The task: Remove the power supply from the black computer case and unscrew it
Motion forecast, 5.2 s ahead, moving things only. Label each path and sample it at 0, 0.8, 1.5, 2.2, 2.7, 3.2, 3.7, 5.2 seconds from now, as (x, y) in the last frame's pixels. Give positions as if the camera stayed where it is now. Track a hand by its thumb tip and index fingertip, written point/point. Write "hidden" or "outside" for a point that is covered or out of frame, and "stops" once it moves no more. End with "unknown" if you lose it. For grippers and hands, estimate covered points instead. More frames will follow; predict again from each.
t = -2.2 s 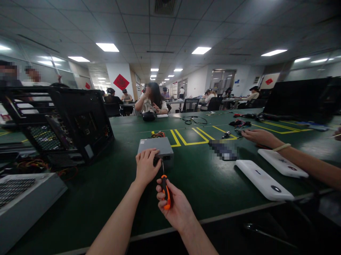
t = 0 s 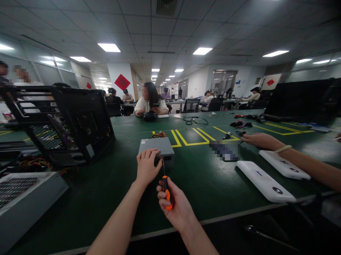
right hand: (167, 180)/(162, 182) (166, 180)/(160, 182) (165, 181)/(163, 182) (168, 180)/(163, 182) (166, 180)/(162, 181) (166, 179)/(161, 181) (167, 179)/(160, 180) (180, 203)/(161, 194)

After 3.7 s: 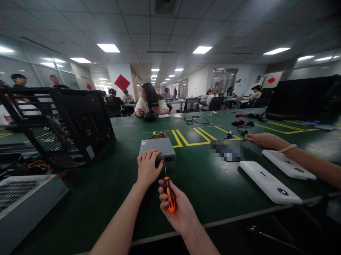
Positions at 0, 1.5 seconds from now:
right hand: (169, 181)/(161, 182) (182, 206)/(162, 197)

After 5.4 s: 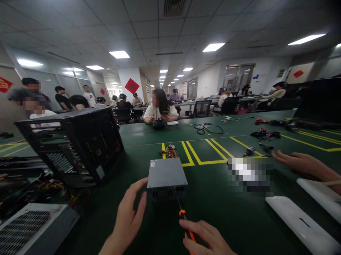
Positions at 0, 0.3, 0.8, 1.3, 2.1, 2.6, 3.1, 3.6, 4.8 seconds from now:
orange and black screwdriver: hidden (185, 231) (182, 237) (188, 239) (182, 243) (184, 236) (186, 232) (186, 238) (179, 246)
left hand: (141, 199)/(145, 182) (165, 193)/(169, 183) (172, 198)/(175, 186) (180, 213)/(185, 207) (171, 198)/(172, 187) stops

